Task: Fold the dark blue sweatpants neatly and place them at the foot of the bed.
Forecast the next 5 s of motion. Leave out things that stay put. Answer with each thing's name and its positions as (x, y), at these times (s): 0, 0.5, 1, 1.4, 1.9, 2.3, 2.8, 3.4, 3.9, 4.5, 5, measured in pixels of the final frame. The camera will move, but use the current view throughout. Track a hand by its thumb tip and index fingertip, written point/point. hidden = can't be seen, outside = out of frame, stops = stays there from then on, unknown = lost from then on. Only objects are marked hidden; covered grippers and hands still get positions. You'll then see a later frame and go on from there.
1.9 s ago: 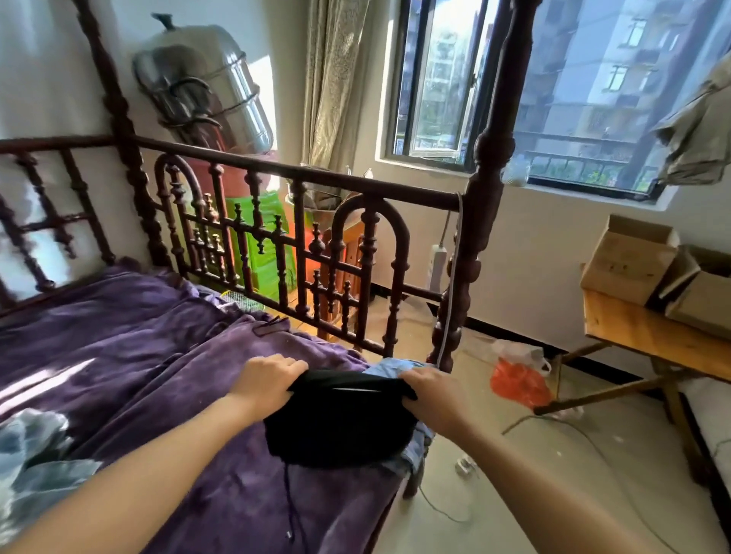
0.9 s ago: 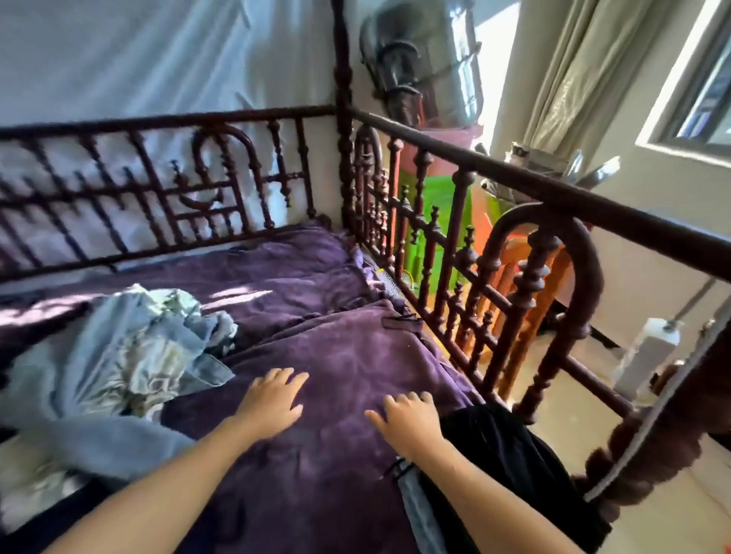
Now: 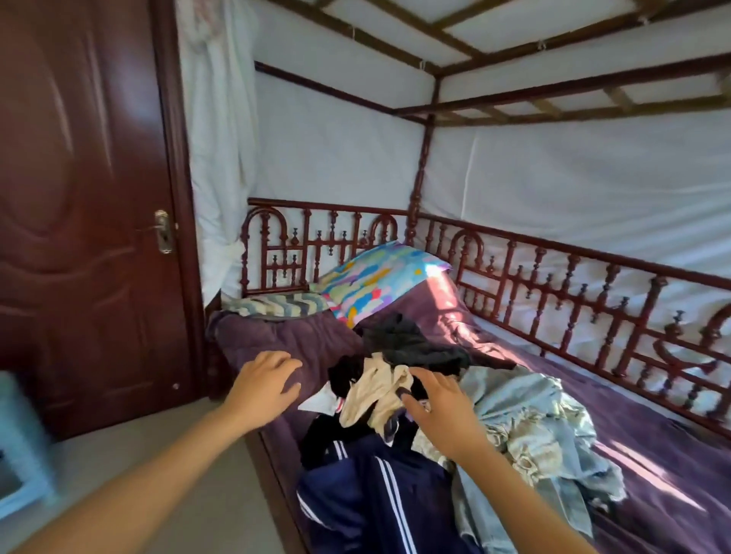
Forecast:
dark blue sweatpants with white stripes: (383, 505) (383, 505) (383, 505) (383, 505) (383, 505) (383, 505) (380, 517) (375, 528) (362, 447) (339, 321) (322, 363)
left hand: (301, 377)/(303, 353) (178, 349)/(179, 340) (219, 350)/(224, 337) (256, 313)/(259, 305) (299, 340)/(305, 336) (337, 390)/(345, 393) (376, 468)/(397, 463) (362, 478)/(362, 478) (357, 405)/(352, 396) (329, 282)/(328, 284) (283, 319)/(281, 321)
right hand: (401, 389)/(405, 360) (309, 371)/(316, 350) (325, 373)/(336, 362) (345, 336)/(354, 333) (384, 390)/(397, 393) (363, 464)/(374, 476) outside outside (418, 421)/(421, 425) (368, 267)/(372, 268) (350, 344)/(356, 348)

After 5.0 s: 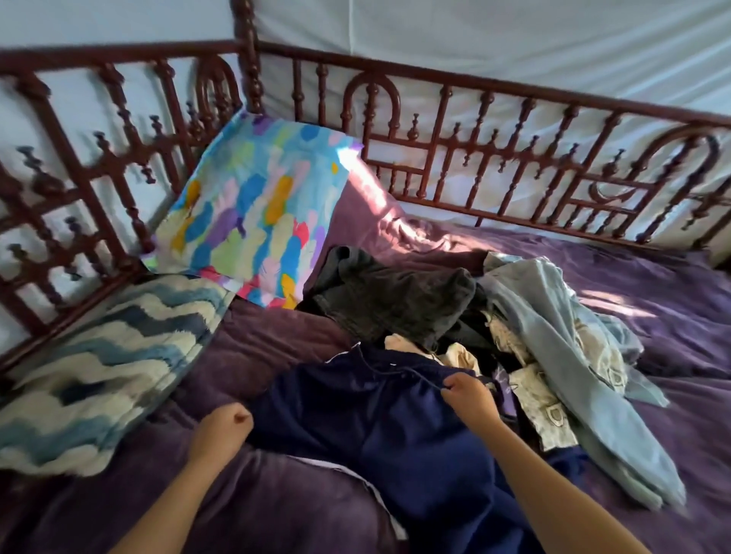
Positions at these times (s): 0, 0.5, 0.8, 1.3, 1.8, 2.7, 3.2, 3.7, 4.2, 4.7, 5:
dark blue sweatpants with white stripes: (400, 445) (415, 439) (414, 432) (394, 416) (394, 405) (396, 417) (230, 343) (197, 377) (236, 385) (307, 429) (328, 440)
left hand: (245, 418)/(248, 429) (354, 399)/(357, 408) (371, 372)/(368, 361) (356, 355)/(344, 334) (341, 344)/(336, 341) (282, 397)/(276, 392) (93, 292)/(77, 290) (125, 365)/(98, 348) (275, 397)/(274, 370) (367, 496)/(379, 468) (373, 495)/(381, 473)
right hand: (443, 394)/(443, 388) (495, 423)/(504, 432) (487, 413)/(484, 413) (456, 391)/(467, 386) (471, 389)/(473, 383) (459, 354)/(459, 347) (265, 216)/(273, 209) (254, 369)/(279, 346) (386, 494)/(409, 474) outside outside

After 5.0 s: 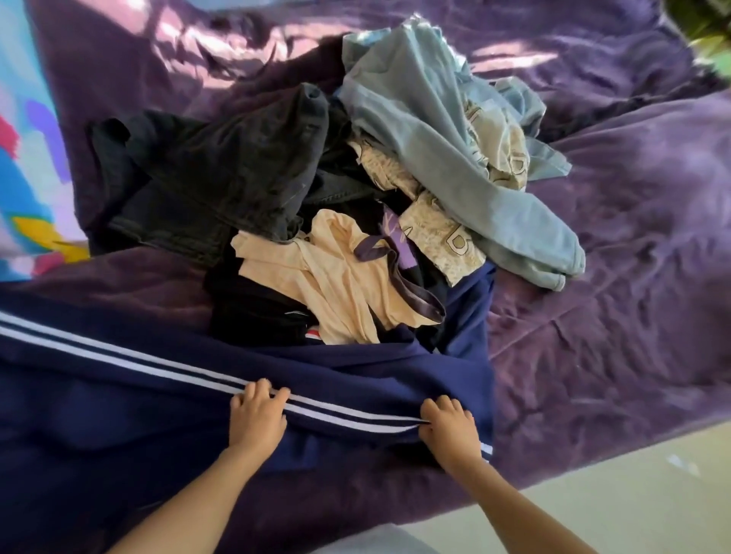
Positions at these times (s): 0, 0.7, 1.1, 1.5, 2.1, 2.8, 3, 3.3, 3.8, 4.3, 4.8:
dark blue sweatpants with white stripes: (206, 406) (194, 344) (180, 369) (170, 368) (189, 375) (163, 387) (165, 397) (154, 399) (154, 399) (139, 377) (150, 360)
left hand: (283, 429)/(285, 402) (260, 233)/(232, 199) (301, 478)/(287, 428) (282, 392)/(259, 357) (280, 449)/(265, 403) (259, 509)/(261, 495) (268, 486)/(257, 487) (155, 456)/(157, 453) outside outside outside
right hand: (425, 453)/(430, 437) (470, 193)/(473, 154) (426, 409)/(412, 362) (394, 357)/(412, 358) (465, 374)/(485, 365) (517, 403)/(527, 395) (444, 365)/(456, 341) (330, 339)/(333, 316) (159, 330)/(169, 306) (70, 322)/(86, 297) (184, 327)/(201, 298)

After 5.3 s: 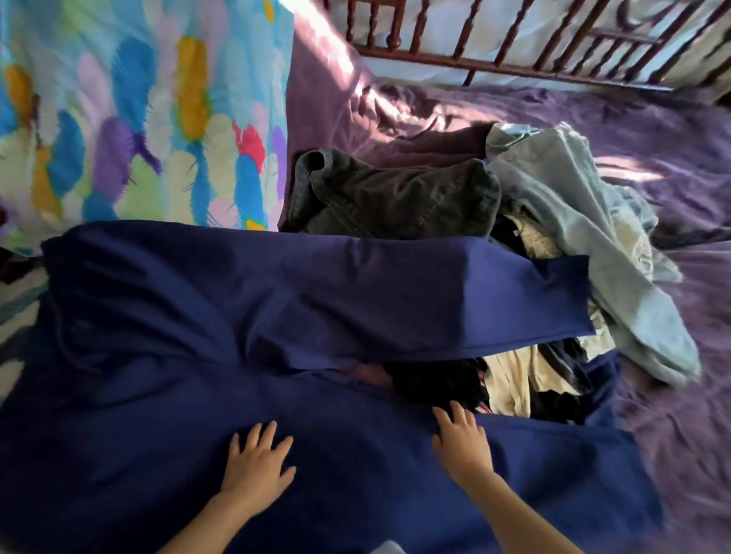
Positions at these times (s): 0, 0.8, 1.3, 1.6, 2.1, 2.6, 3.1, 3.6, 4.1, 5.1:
dark blue sweatpants with white stripes: (297, 377) (297, 377) (289, 381) (289, 394) (276, 392) (276, 392) (273, 388) (240, 437) (250, 470) (271, 443)
left hand: (299, 458)/(294, 423) (103, 504)/(68, 476) outside outside outside (106, 367)/(96, 337) (81, 300)/(86, 284) outside outside outside
right hand: (427, 450)/(436, 413) outside/(354, 521) outside outside/(344, 553) outside/(305, 460) (264, 379)/(280, 363) (276, 348)/(286, 332) (237, 515)/(212, 423) outside/(316, 540) outside

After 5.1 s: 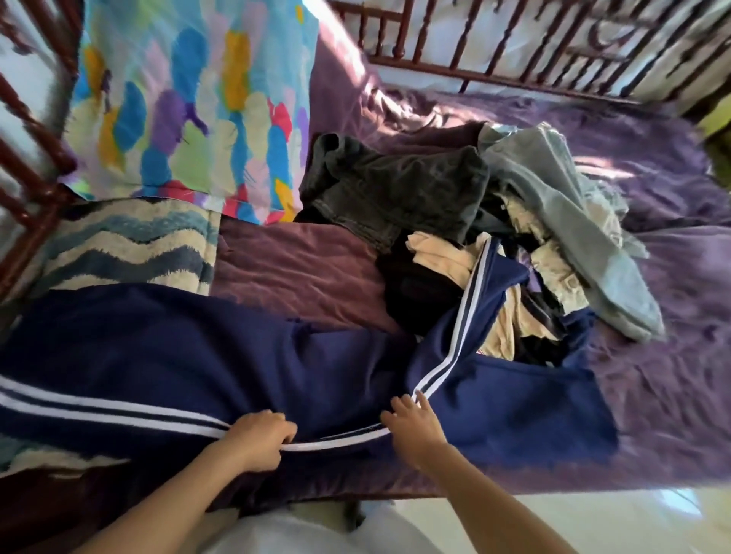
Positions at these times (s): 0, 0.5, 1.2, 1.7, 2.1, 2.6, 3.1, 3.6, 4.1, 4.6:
dark blue sweatpants with white stripes: (286, 377) (310, 378) (326, 396) (339, 390) (342, 386) (332, 387) (339, 385) (338, 390) (342, 385) (314, 383)
left hand: (270, 438)/(285, 436) (368, 437)/(368, 416) (381, 450)/(378, 438) (388, 452)/(387, 448) (380, 427)/(386, 426) (380, 451)/(378, 432) (407, 457)/(405, 430) (406, 460)/(394, 421) (446, 379)/(453, 383) (435, 404)/(430, 374)
right hand: (410, 487)/(398, 451) (474, 362)/(459, 347) (555, 488)/(549, 462) (599, 441)/(593, 432) (613, 448)/(614, 459) (586, 435)/(596, 436) (620, 427)/(643, 434) (616, 430)/(619, 441) (534, 393)/(550, 358) (511, 423)/(514, 402)

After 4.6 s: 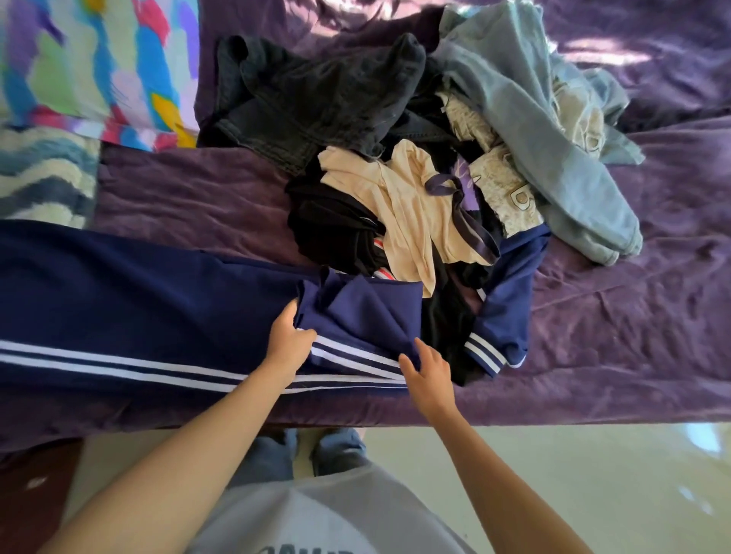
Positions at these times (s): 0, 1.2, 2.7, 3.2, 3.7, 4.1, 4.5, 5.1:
dark blue sweatpants with white stripes: (217, 318) (189, 317) outside outside outside outside outside outside
left hand: (308, 333)/(311, 303) (296, 383)/(289, 365) (99, 377)/(83, 312) outside outside outside outside outside
right hand: (401, 354)/(417, 333) (399, 361)/(423, 338) (83, 287)/(128, 220) outside/(6, 311) (1, 387)/outside (33, 438)/(18, 336) (53, 361)/(3, 298) (35, 162)/outside

